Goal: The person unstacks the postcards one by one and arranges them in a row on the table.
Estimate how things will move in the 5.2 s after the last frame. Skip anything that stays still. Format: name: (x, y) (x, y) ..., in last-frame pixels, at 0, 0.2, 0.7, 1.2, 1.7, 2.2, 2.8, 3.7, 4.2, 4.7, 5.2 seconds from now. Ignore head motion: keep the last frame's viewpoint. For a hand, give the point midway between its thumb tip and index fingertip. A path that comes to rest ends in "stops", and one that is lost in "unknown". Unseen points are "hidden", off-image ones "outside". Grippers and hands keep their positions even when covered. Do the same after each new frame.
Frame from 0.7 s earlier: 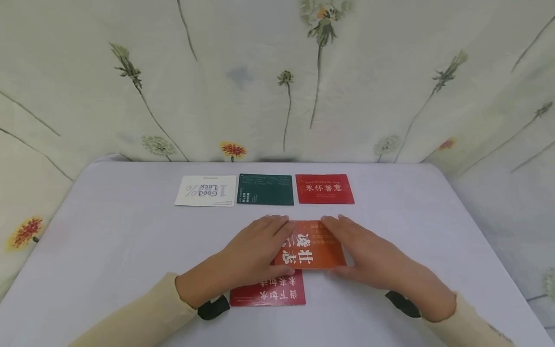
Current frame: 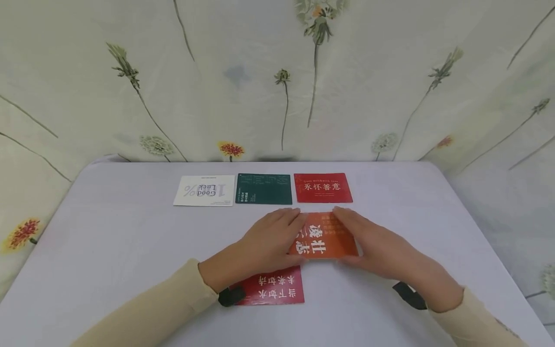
orange postcard with white characters: (322, 235) (328, 232) (336, 226) (338, 223) (336, 223) (322, 217) stops
red postcard with two lines of white characters: (268, 283) (268, 283) (268, 283) (268, 283) (268, 283) (268, 283) (268, 283) (259, 276) (261, 255) (263, 234) (264, 222)
left hand: (314, 238) (318, 234) (326, 228) (328, 227) (326, 226) (304, 233) (262, 270) (256, 276) (255, 257) (256, 237) (257, 224)
right hand: (344, 236) (349, 232) (354, 227) (354, 226) (355, 225) (335, 232) (300, 267) (293, 276) (296, 257) (295, 235) (294, 224)

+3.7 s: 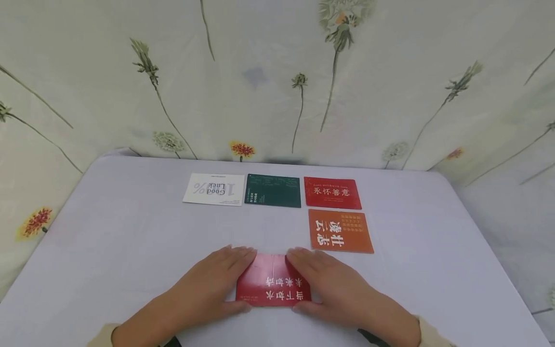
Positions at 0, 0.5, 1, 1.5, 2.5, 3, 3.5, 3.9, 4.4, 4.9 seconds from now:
red postcard with two lines of white characters: (273, 280) (275, 259) (276, 237) (276, 224) stops
left hand: (265, 278) (264, 259) (266, 239) (267, 226) (267, 227) (266, 228) (267, 240) (265, 274) (268, 283) (267, 279)
right hand: (301, 280) (305, 261) (305, 239) (303, 228) (300, 230) (301, 229) (306, 240) (306, 271) (302, 283) (301, 281)

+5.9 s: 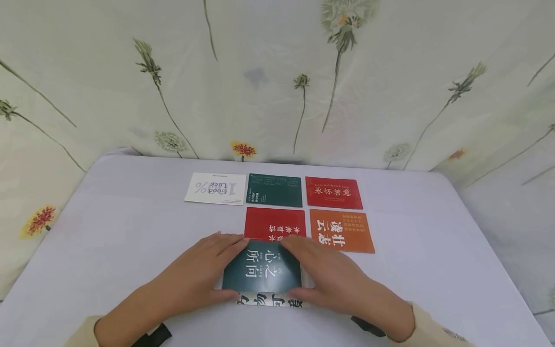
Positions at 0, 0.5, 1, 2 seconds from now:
teal postcard with four large white characters: (262, 266) (240, 246) (220, 231) (207, 229)
left hand: (257, 266) (234, 247) (215, 231) (202, 225)
right hand: (294, 267) (272, 248) (253, 233) (236, 231)

